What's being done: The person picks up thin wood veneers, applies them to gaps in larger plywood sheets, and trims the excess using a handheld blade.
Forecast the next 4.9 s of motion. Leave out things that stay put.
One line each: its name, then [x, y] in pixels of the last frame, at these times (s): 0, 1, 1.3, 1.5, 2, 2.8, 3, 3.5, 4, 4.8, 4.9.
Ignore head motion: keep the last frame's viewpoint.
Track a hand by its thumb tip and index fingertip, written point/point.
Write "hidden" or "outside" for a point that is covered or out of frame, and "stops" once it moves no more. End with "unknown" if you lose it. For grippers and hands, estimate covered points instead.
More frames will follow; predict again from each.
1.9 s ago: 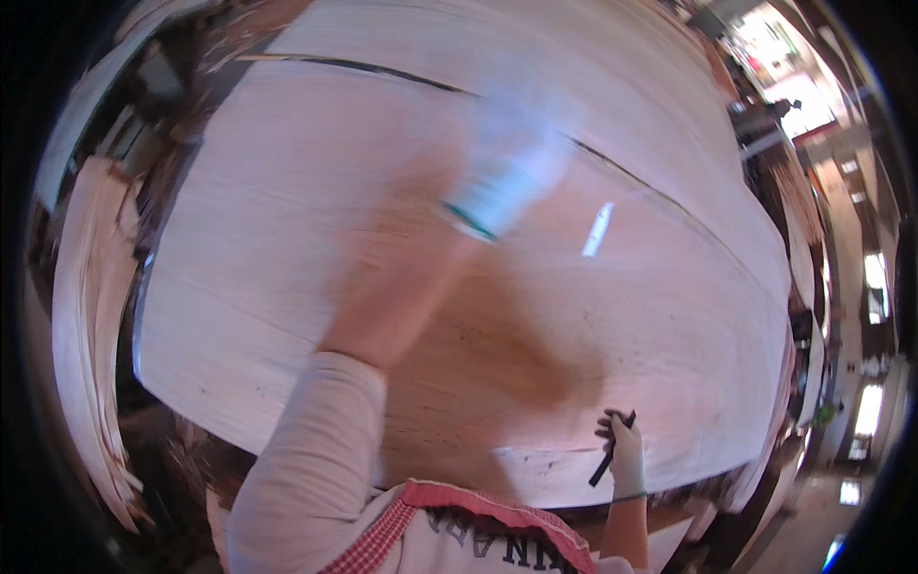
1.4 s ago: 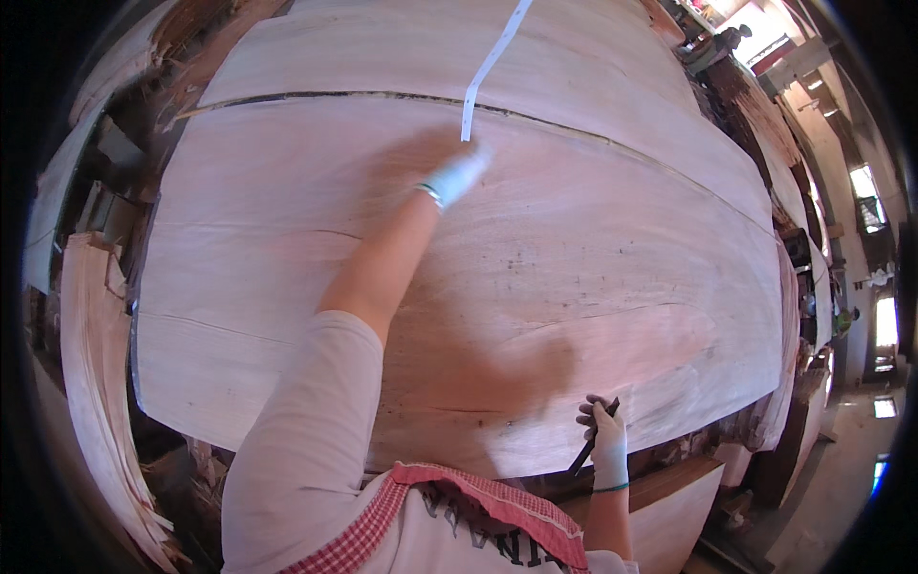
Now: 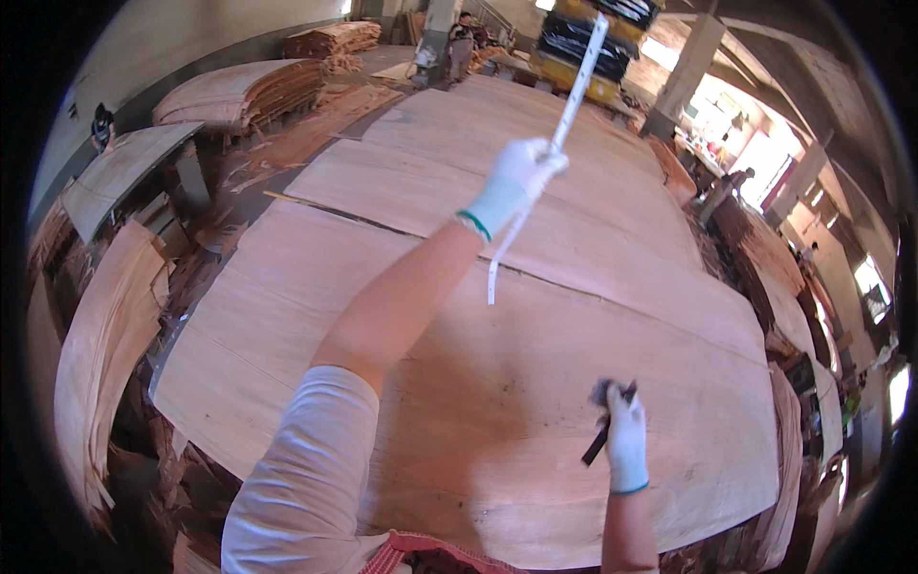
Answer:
black handheld blade: [607, 426] [605, 256] [590, 428] [362, 487] [295, 446] [378, 411] [399, 378] [412, 420] [467, 414] [453, 568] [451, 564]
white tape strip: [552, 155] [541, 218] [563, 383] [384, 399] [280, 395] [380, 386] [390, 410] [416, 401] [461, 396] [411, 534] [411, 529]
left hand: [566, 163]/[557, 165] [583, 148]/[606, 165] [538, 407]/[559, 363] [320, 483]/[321, 471] [257, 354]/[255, 347] [334, 337]/[333, 322] [364, 372]/[370, 357] [392, 366]/[405, 352] [408, 381]/[417, 366] [392, 514]/[390, 511] [391, 510]/[388, 506]
right hand: [614, 388]/[603, 385] [588, 229]/[599, 207] [586, 361]/[625, 291] [323, 473]/[351, 403] [275, 409]/[276, 414] [368, 375]/[372, 384] [386, 376]/[394, 383] [416, 381]/[413, 389] [456, 398]/[458, 402] [443, 566]/[447, 565] [440, 562]/[444, 561]

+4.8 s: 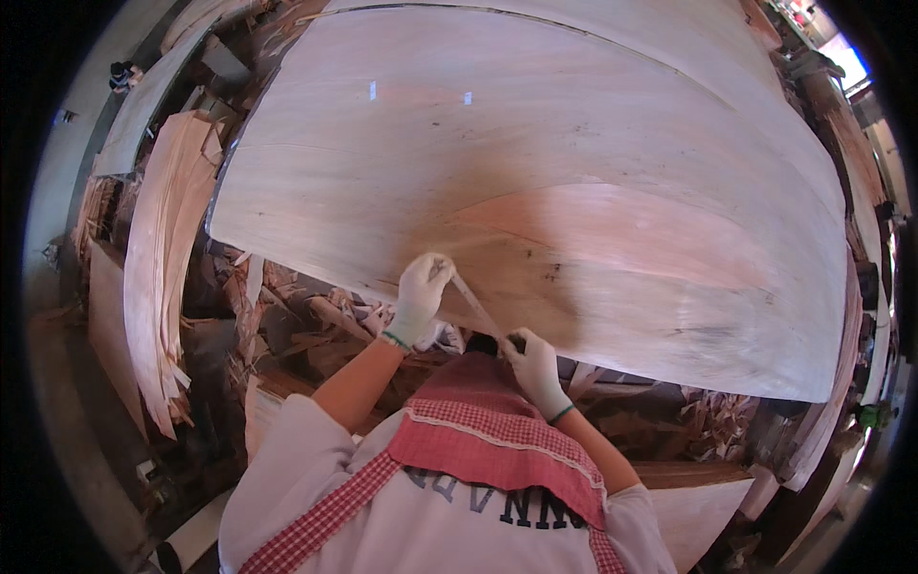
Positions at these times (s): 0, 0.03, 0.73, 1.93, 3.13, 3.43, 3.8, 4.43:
black handheld blade: [516, 343] [515, 337] [591, 306] [695, 259] [722, 342] [766, 332] [772, 291] [681, 384]
white tape strip: [476, 306] [476, 301] [563, 252] [681, 209] [727, 305] [771, 297] [772, 285] hidden
left hand: [451, 265]/[449, 262] [450, 260]/[447, 256] [478, 214]/[476, 187] [614, 246]/[627, 224] [716, 298]/[732, 291] [750, 281]/[762, 271] [764, 278]/[780, 273] [739, 341]/[748, 333]
right hand: [506, 337]/[511, 339] [503, 333]/[508, 334] [575, 269]/[578, 277] [686, 217]/[682, 232] [724, 307]/[722, 313] [774, 302]/[770, 304] [768, 282]/[768, 292] [672, 382]/[666, 382]

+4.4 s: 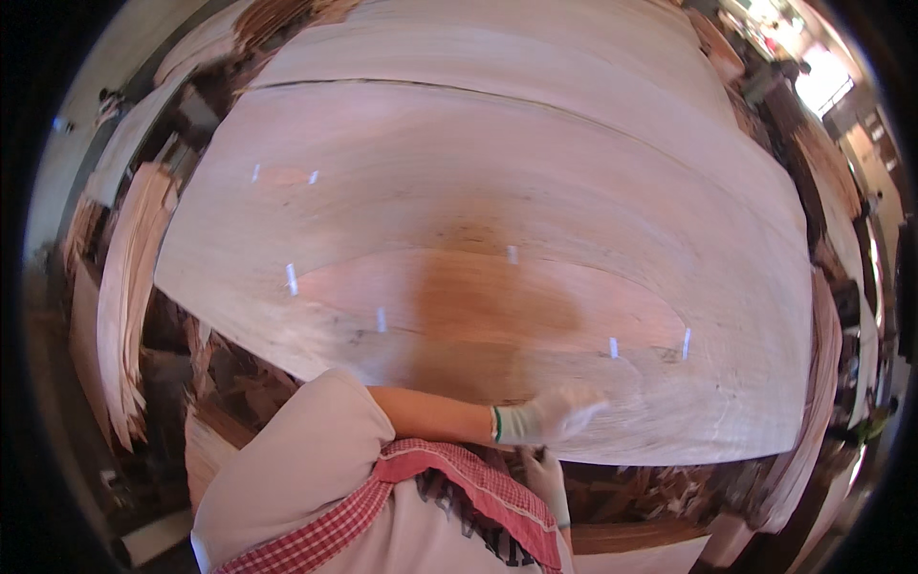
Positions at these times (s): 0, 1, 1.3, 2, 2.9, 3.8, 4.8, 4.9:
black handheld blade: [539, 455] hidden hidden [210, 216] [197, 244] [212, 219] [227, 189] [220, 191]
large patched veneer sheet: [480, 251] [480, 251] [480, 251] [480, 251] [480, 251] [480, 251] [278, 105] [268, 101]
long bamboo stick: [524, 100] [524, 100] [524, 100] [524, 100] [524, 100] [524, 100] [296, 70] [279, 67]
left hand: [589, 415]/[603, 405] [186, 407]/[208, 403] [137, 368]/[141, 359] [111, 295]/[116, 290] [195, 135]/[204, 133] [307, 48]/[307, 40] [233, 110]/[233, 117] [234, 100]/[230, 105]
right hand: [524, 452]/[522, 451] [231, 465]/[237, 461] [187, 388]/[195, 385] [208, 218]/[213, 210] [201, 236]/[207, 223] [212, 216]/[216, 219] [242, 178]/[243, 179] [236, 179]/[236, 181]

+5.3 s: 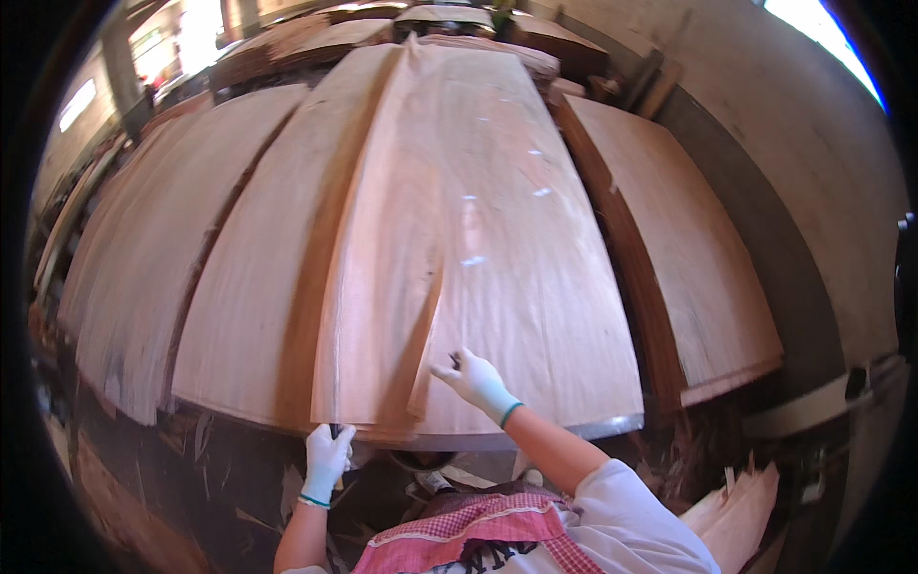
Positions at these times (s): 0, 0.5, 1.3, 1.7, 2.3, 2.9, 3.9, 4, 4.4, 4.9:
black handheld blade: [456, 360] [635, 357] [792, 329] [803, 320] [811, 320] [799, 321] [770, 336] [769, 336] [766, 341] [763, 347]
large patched veneer sheet: [466, 237] [553, 243] [675, 239] [706, 252] [730, 271] [724, 278] [690, 305] [691, 307] [701, 335] [703, 346]
long bamboo stick: [334, 430] [596, 427] [769, 298] [783, 294] [788, 282] [778, 283] [774, 369] [773, 371] [774, 378] [767, 382]
left hand: [355, 427]/[348, 437] [634, 440]/[624, 415] [642, 371]/[639, 367] [653, 348]/[646, 345] [726, 343]/[719, 340] [719, 355]/[715, 356] [686, 382]/[682, 389] [685, 385]/[681, 391] [675, 395]/[673, 400] [675, 392]/[670, 393]
right hand: [434, 368]/[457, 360] [627, 349]/[623, 361] [785, 327]/[784, 333] [798, 319]/[799, 325] [806, 320]/[806, 323] [796, 320]/[797, 320] [768, 337]/[771, 337] [767, 337]/[769, 338] [766, 343]/[766, 341] [761, 349]/[764, 349]

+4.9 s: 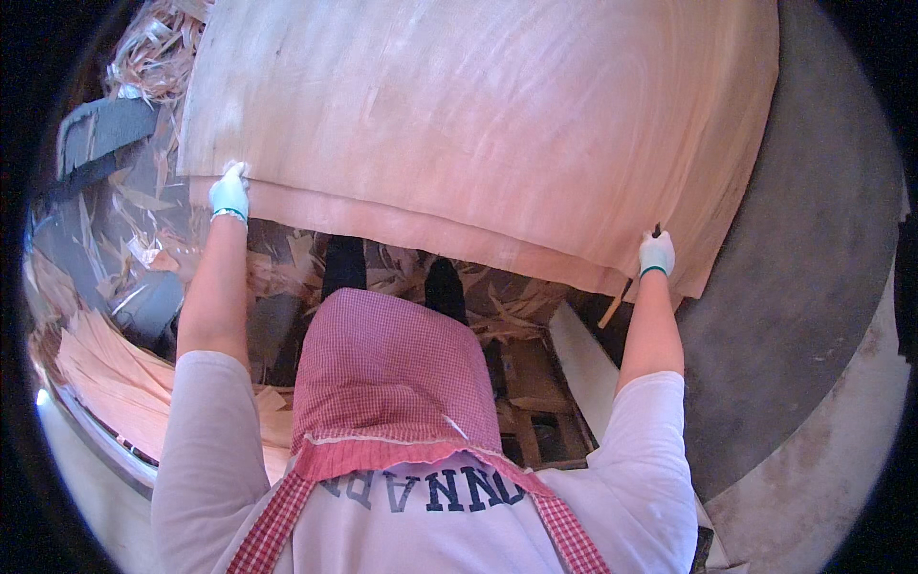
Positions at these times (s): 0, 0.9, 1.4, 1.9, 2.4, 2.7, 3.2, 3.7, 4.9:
black handheld blade: [657, 232] hidden hidden hidden [412, 369] [250, 250] [147, 306] [99, 341] [111, 188]
large patched veneer sheet: [473, 93] outside outside outside stops
long bamboo stick: [617, 301] [719, 135] [752, 214] [838, 140] hidden [140, 120] [65, 273] [84, 244] [90, 138]
left hand: [240, 161]/[241, 159] [423, 218]/[425, 179] [413, 208]/[419, 172] [497, 254]/[482, 225] [386, 221]/[379, 220] [203, 409]/[203, 399] [202, 498]/[199, 490] [219, 541]/[216, 542] [229, 453]/[231, 442]
right hand: [647, 231]/[655, 238] [636, 293]/[635, 299] [692, 335]/[694, 344] [714, 339]/[707, 347] [394, 374]/[399, 348] [221, 259]/[240, 250] [74, 268]/[89, 280] [83, 327]/[91, 341] [86, 154]/[93, 165]

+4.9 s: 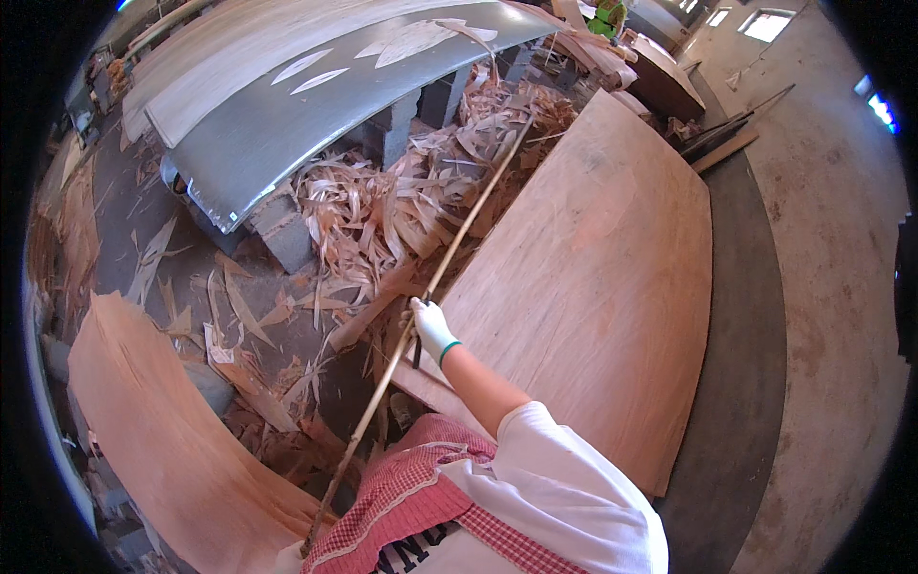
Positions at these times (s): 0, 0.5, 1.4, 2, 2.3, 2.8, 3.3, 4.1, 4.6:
black handheld blade: [420, 336] [434, 348] [459, 285] [435, 292] [370, 247] [242, 307] [233, 239] [217, 181] [317, 183]
long bamboo stick: [427, 294] [442, 304] [466, 256] [419, 285] [359, 243] [266, 226] [269, 182] [284, 133] [324, 173]
large leaf-shaped veneer offcut: [416, 40] [416, 40] [416, 40] [416, 40] [416, 40] [348, 25] [368, 21] hidden hidden
left hand: [317, 561]/[318, 554] [319, 521]/[314, 521] [272, 447]/[270, 443] [244, 386]/[241, 387] [217, 383]/[212, 383] [171, 443]/[172, 442] [149, 364]/[149, 364] [163, 225]/[165, 225] [170, 263]/[176, 258]
right hand: [414, 297]/[408, 306] [426, 300]/[423, 315] [465, 251]/[459, 258] [426, 284]/[420, 289] [358, 236]/[355, 244] [231, 270]/[237, 278] [231, 207]/[233, 218] [217, 172]/[220, 176] [319, 172]/[320, 181]

